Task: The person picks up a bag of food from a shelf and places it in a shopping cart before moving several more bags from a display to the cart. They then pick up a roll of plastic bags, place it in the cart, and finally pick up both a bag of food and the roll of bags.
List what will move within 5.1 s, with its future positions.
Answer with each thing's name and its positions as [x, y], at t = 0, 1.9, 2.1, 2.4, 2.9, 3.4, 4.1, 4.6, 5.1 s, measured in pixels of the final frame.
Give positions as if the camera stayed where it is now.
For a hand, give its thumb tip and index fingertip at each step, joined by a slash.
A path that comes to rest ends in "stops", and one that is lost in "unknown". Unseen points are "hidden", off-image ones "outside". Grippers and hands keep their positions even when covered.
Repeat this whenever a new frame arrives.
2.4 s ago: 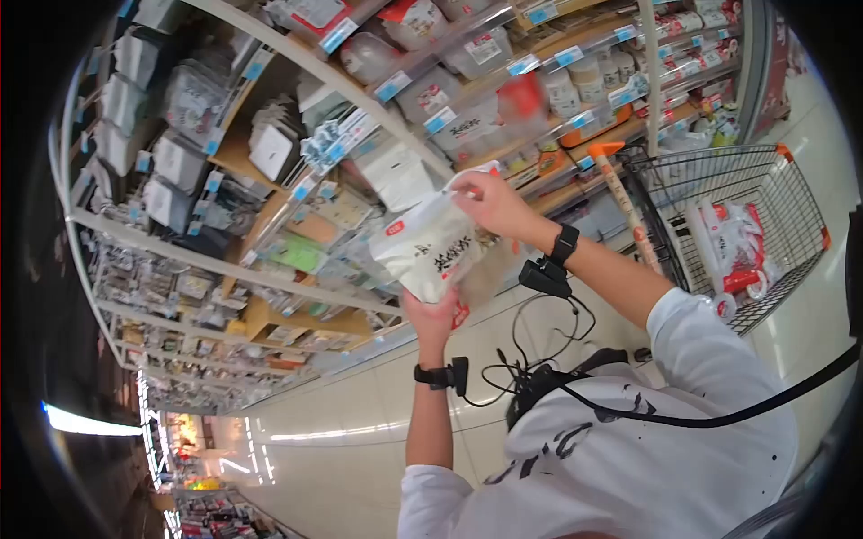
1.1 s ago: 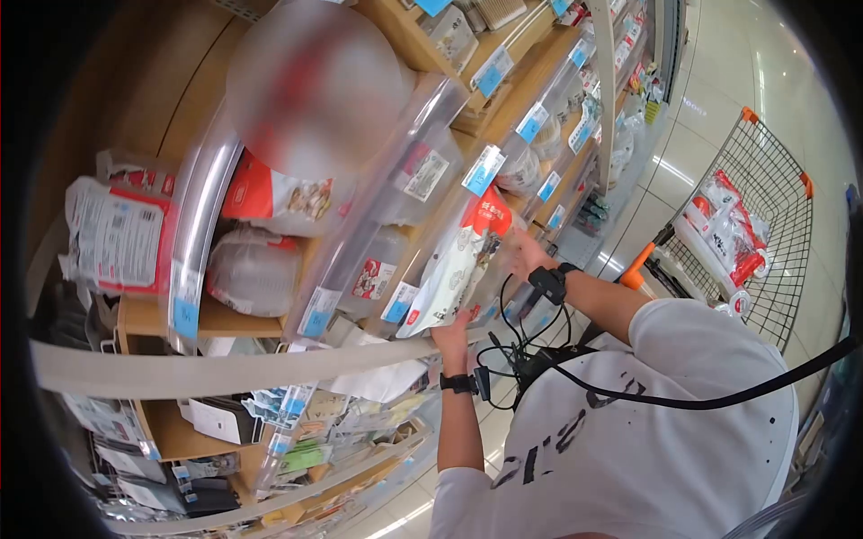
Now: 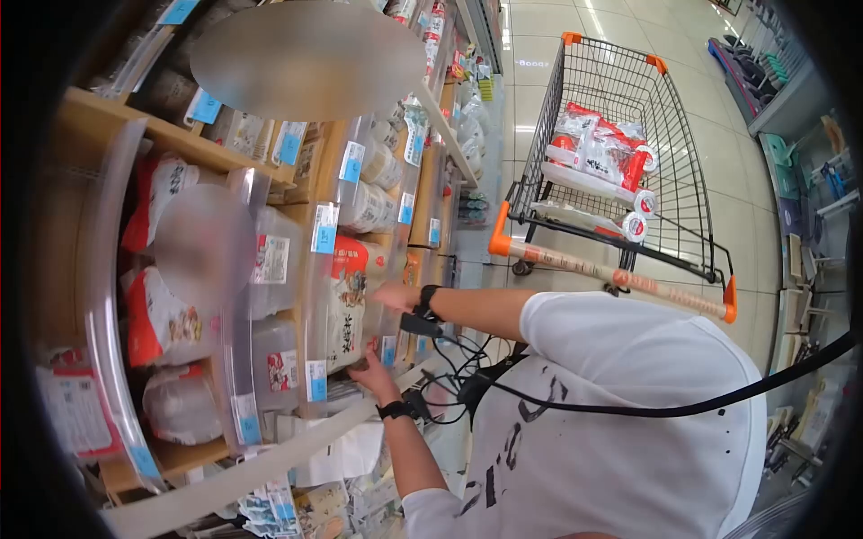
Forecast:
metal shopping cart with orange trim: [618, 175] [599, 200] [602, 201] [618, 207] [605, 183] [599, 161] [598, 144] stops
white and red bag of paper cups: [577, 217] [577, 217] [577, 217] [573, 213] [584, 193] [720, 149] [740, 447] [619, 491] [499, 434]
left hand: [369, 351]/[351, 355] [693, 268]/[688, 259] [689, 264]/[683, 255] [681, 266]/[676, 254] [677, 256]/[671, 245] [691, 240]/[678, 238] [735, 452]/[718, 451] [638, 474]/[623, 463] [528, 433]/[513, 410]
right hand: [378, 306]/[376, 305] [673, 80]/[666, 86] [593, 180]/[585, 181] [588, 226]/[593, 223] [586, 192]/[591, 199] [728, 128]/[717, 144] [800, 410]/[787, 378] [642, 470]/[632, 464] [518, 401]/[508, 402]

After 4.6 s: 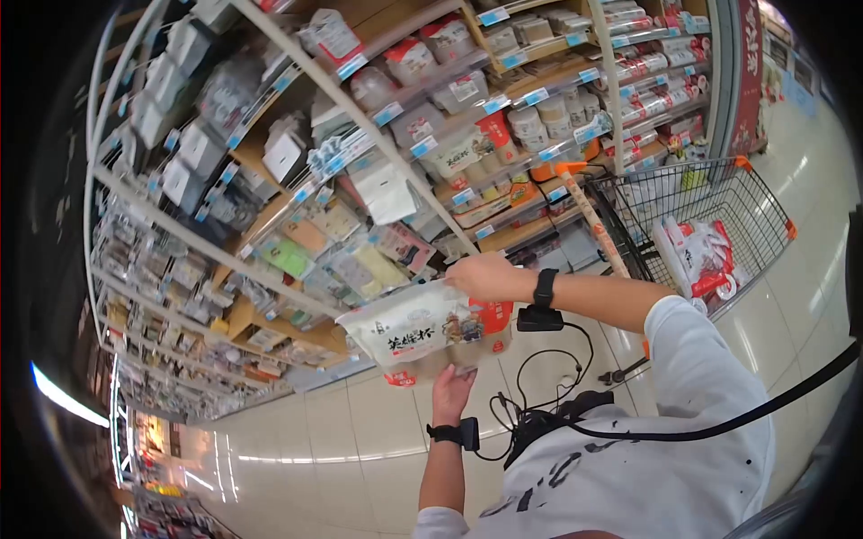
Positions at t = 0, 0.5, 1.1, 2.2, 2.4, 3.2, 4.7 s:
white and red bag of paper cups: [431, 330] [444, 234] [462, 172] [480, 159] [474, 161] [467, 160] [743, 459]
left hand: [450, 366]/[457, 353] [456, 267]/[467, 258] [470, 198]/[482, 194] [465, 186]/[479, 187] [463, 184]/[477, 185] [458, 195]/[458, 195] [656, 306]/[660, 296]
right hand: [456, 283]/[459, 281] [472, 199]/[469, 196] [476, 143]/[480, 142] [496, 143]/[511, 133] [490, 153]/[506, 144] [493, 152]/[498, 140] [691, 532]/[715, 525]

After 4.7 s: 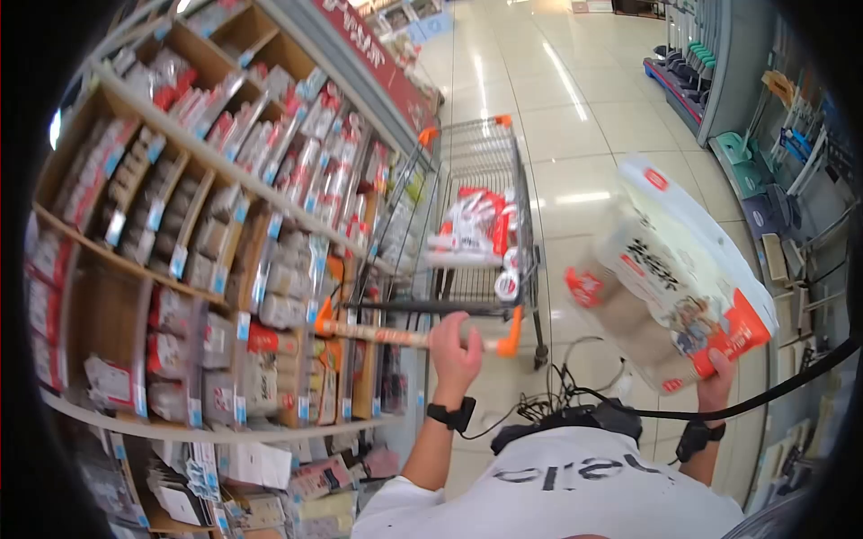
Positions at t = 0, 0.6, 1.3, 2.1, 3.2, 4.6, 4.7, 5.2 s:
metal shopping cart with orange trim: [452, 243] [479, 220] [475, 182] [476, 138] [473, 14] [425, 3] stops
white and red bag of paper cups: [667, 276] [744, 220] [694, 92] [544, 10] [441, 2] [380, 27] [378, 27] [373, 28]
left hand: [467, 331]/[462, 321] [578, 228]/[557, 215] [517, 145]/[503, 157] [503, 150]/[504, 158] [503, 44]/[506, 45] [441, 36]/[439, 39] [437, 32]/[435, 36] [387, 16]/[386, 19]
right hand: [713, 351]/[721, 315] [758, 233]/[765, 223] [703, 87]/[708, 84] [554, 2]/[551, 0] outside [374, 18]/[367, 23] [373, 18]/[366, 24] [363, 19]/[358, 23]

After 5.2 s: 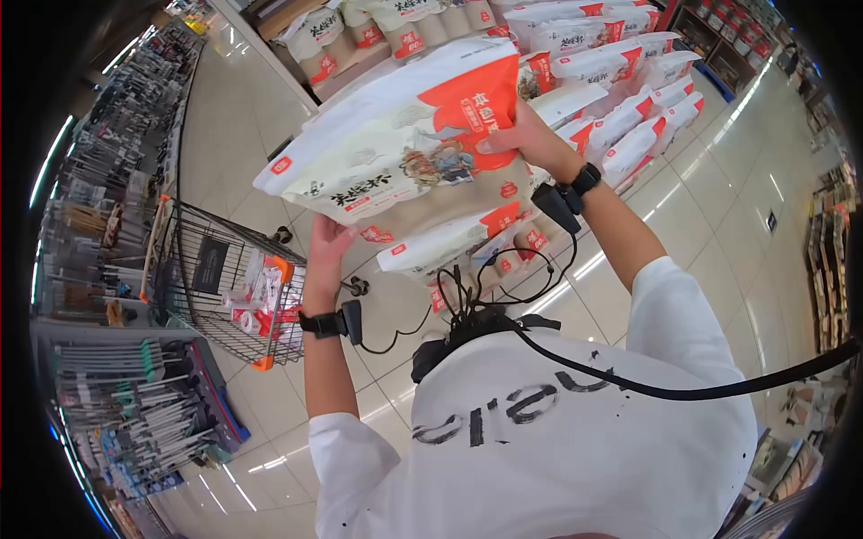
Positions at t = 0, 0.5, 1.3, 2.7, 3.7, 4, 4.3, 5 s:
metal shopping cart with orange trim: [229, 287] [229, 287] [229, 287] [229, 287] [229, 287] [229, 287] [229, 287] [186, 309]
white and red bag of paper cups: [405, 155] [382, 164] [413, 179] [413, 170] stops
left hand: [359, 227]/[340, 196] [364, 235]/[352, 221] [401, 238]/[393, 218] [339, 276]/[351, 276] [315, 352]/[331, 340] [292, 418]/[304, 405] [282, 437]/[286, 427] [247, 367]/[244, 364]
right hand: [480, 143]/[470, 103] [458, 160]/[449, 149] [457, 158]/[463, 139] [573, 238]/[562, 238] [555, 313]/[548, 307] [480, 340]/[477, 327] [404, 337]/[405, 340] [238, 292]/[240, 295]

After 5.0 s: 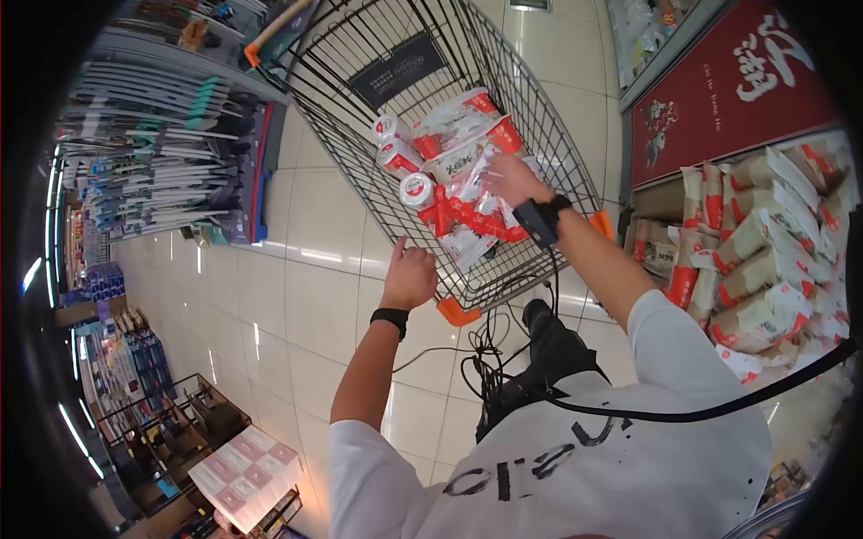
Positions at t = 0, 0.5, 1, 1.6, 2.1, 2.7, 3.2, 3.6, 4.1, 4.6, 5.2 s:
metal shopping cart with orange trim: [431, 141] [431, 146] [430, 134] [425, 141] [427, 136] [441, 122] [460, 121] [476, 124] stops
smaller white and red bag of paper cups: [469, 158] [469, 158] [464, 154] [466, 163] [447, 130] [622, 343] outside outside [718, 483] [766, 407] [764, 369]
left hand: [434, 272]/[430, 263] [439, 275]/[432, 270] [435, 273]/[429, 267] [434, 275]/[429, 267] [437, 262]/[431, 257] [445, 252]/[438, 245] [477, 286]/[477, 269] [614, 403]/[628, 384] [698, 432]/[714, 412] [743, 400]/[751, 387] [754, 382]/[752, 370]
right hand: [493, 160]/[485, 161] [466, 180]/[472, 180] [494, 136]/[507, 120] [493, 137]/[495, 130] [472, 109]/[479, 108] [633, 536]/[627, 516] outside outside [728, 504]/[724, 503] [782, 420]/[779, 417] [786, 379]/[784, 376]

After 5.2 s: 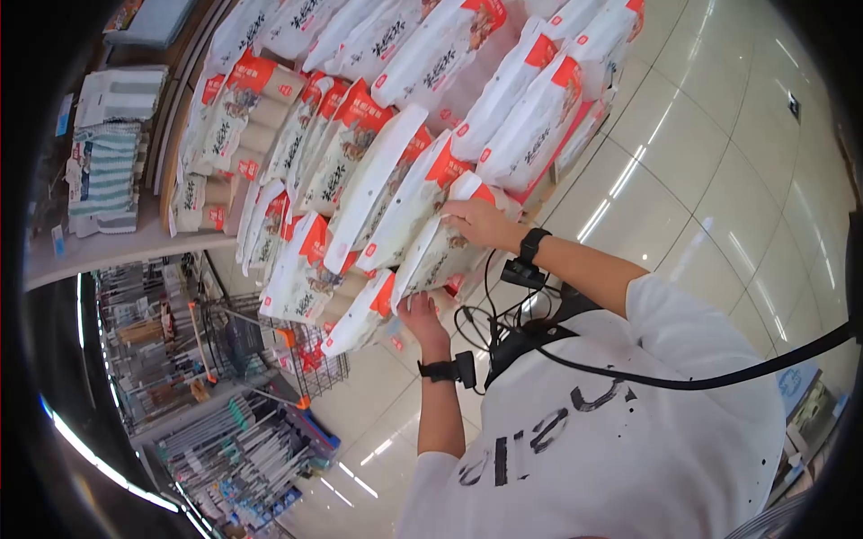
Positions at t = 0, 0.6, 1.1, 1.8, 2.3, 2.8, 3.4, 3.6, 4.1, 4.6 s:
smaller white and red bag of paper cups: [448, 245] [444, 250] [442, 248] [451, 239] [458, 237] [458, 237] [438, 256] [423, 278] [281, 325] [208, 259]
left hand: [418, 294]/[409, 289] [416, 300]/[416, 294] [393, 346]/[398, 334] [401, 419]/[404, 412] [403, 411]/[408, 405] [425, 414]/[430, 410] [421, 429]/[424, 424] [411, 431]/[415, 426] [395, 458]/[399, 452] [374, 466]/[378, 462]
right hand: [449, 221]/[450, 218] [474, 230]/[474, 204] [431, 256]/[432, 225] [438, 256]/[449, 249] [482, 262]/[487, 258] [465, 278]/[468, 275] [417, 236]/[426, 250] [401, 266]/[410, 280] [200, 381]/[214, 382] [147, 274]/[156, 278]

